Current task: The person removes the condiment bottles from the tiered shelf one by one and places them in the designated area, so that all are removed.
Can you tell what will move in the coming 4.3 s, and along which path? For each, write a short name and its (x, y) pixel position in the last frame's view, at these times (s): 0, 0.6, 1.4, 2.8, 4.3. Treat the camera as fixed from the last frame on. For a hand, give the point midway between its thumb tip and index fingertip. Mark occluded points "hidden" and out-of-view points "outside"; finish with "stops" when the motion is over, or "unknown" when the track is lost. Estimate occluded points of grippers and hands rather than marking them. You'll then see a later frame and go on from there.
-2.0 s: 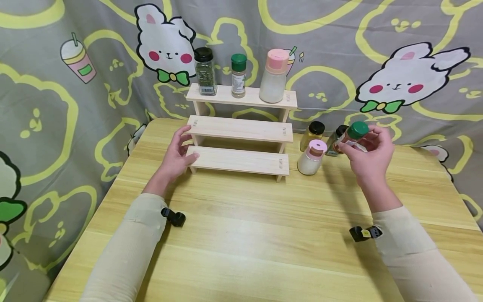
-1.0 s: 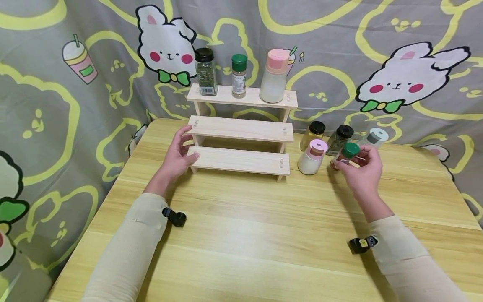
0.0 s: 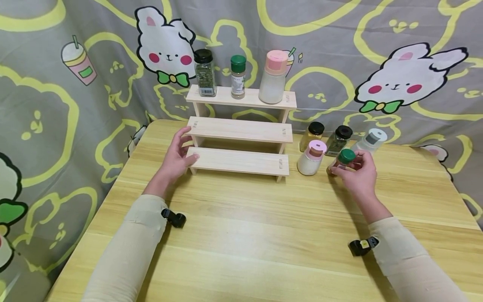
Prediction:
right hand: (344, 162) (352, 151) (352, 132) (313, 97) (277, 73)

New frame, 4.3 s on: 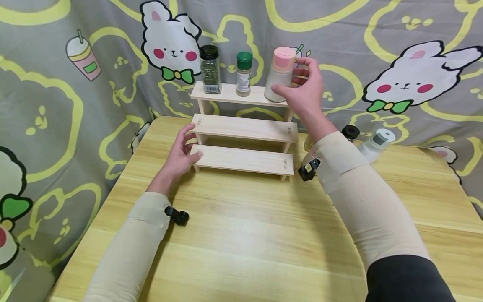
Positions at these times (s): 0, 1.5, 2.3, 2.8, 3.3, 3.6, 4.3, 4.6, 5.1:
large frosted shaker with pink cap: (280, 75) (286, 74) (320, 79) (344, 81) (368, 90) (379, 97) (405, 118) (413, 130) (406, 149)
right hand: (285, 70) (288, 70) (322, 75) (347, 77) (371, 88) (384, 94) (411, 115) (420, 129) (416, 146)

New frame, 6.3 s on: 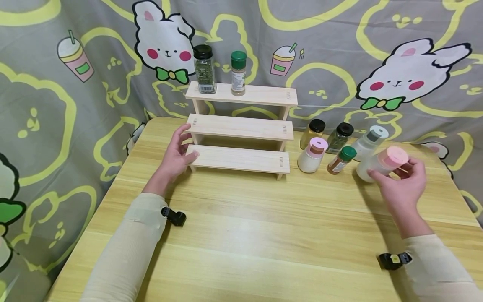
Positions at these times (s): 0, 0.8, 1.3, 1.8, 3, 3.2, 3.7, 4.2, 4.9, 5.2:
large frosted shaker with pink cap: (381, 164) (376, 166) (375, 166) (374, 166) (366, 165) stops
right hand: (388, 162) (382, 163) (381, 163) (382, 163) (401, 140) (399, 136) (386, 122) (360, 112) (326, 95) (309, 89)

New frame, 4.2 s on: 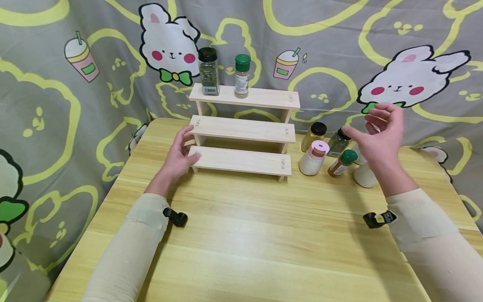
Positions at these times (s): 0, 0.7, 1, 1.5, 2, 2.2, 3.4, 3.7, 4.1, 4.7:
right hand: (362, 116) (329, 98) (312, 92) (291, 84) (272, 74) (266, 72) (241, 69) (241, 70) (243, 70) (249, 72)

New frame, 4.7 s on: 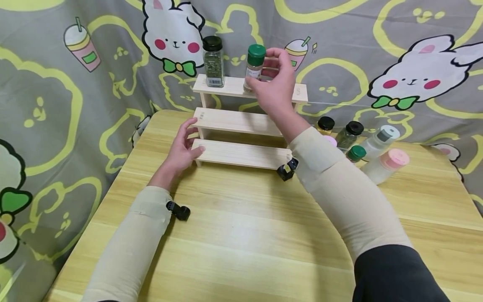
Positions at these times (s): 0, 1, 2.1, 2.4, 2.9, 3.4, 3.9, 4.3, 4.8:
green-capped bottle of beige spice with white label: (254, 68) (294, 74) (339, 103) (342, 117) (343, 138) (340, 156) (333, 168) (327, 174) (322, 180)
right hand: (256, 63) (294, 71) (342, 99) (346, 113) (347, 136) (343, 155) (335, 169) (330, 175) (325, 180)

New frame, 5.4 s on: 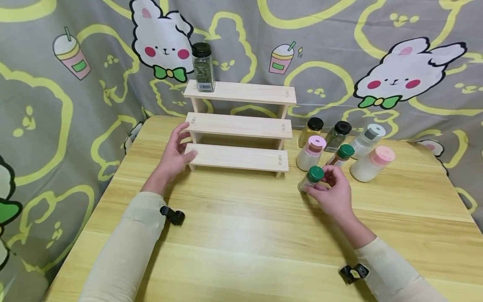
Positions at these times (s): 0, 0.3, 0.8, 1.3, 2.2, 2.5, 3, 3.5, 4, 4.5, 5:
right hand: (314, 180) (316, 178) (318, 167) (316, 152) (282, 115) (269, 104) (252, 93) (235, 83) (218, 72) (206, 68) (202, 65)

